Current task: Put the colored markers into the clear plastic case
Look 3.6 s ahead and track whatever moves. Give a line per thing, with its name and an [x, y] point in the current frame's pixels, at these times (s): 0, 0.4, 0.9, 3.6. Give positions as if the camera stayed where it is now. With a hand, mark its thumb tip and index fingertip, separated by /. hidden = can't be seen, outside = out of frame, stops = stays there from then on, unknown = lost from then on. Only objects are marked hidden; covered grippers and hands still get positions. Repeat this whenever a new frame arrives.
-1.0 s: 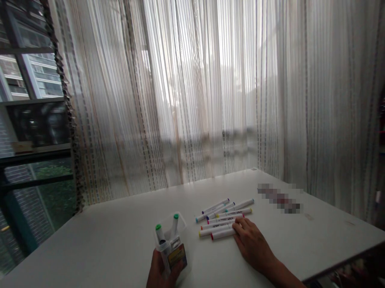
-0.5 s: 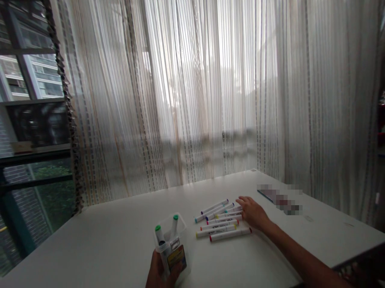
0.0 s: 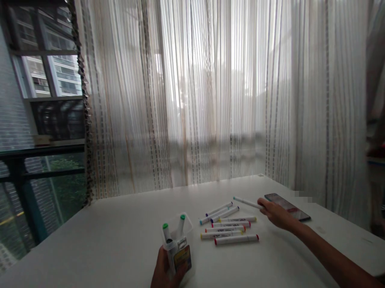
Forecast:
white marker with teal caps: [248, 203] [210, 208] [175, 227] hidden
clear plastic marker case: [178, 249] [179, 250] [180, 256] [180, 267]
right hand: [260, 208]/[256, 209] [216, 202]/[219, 205] [169, 221]/[173, 225] [167, 239]/[169, 239]

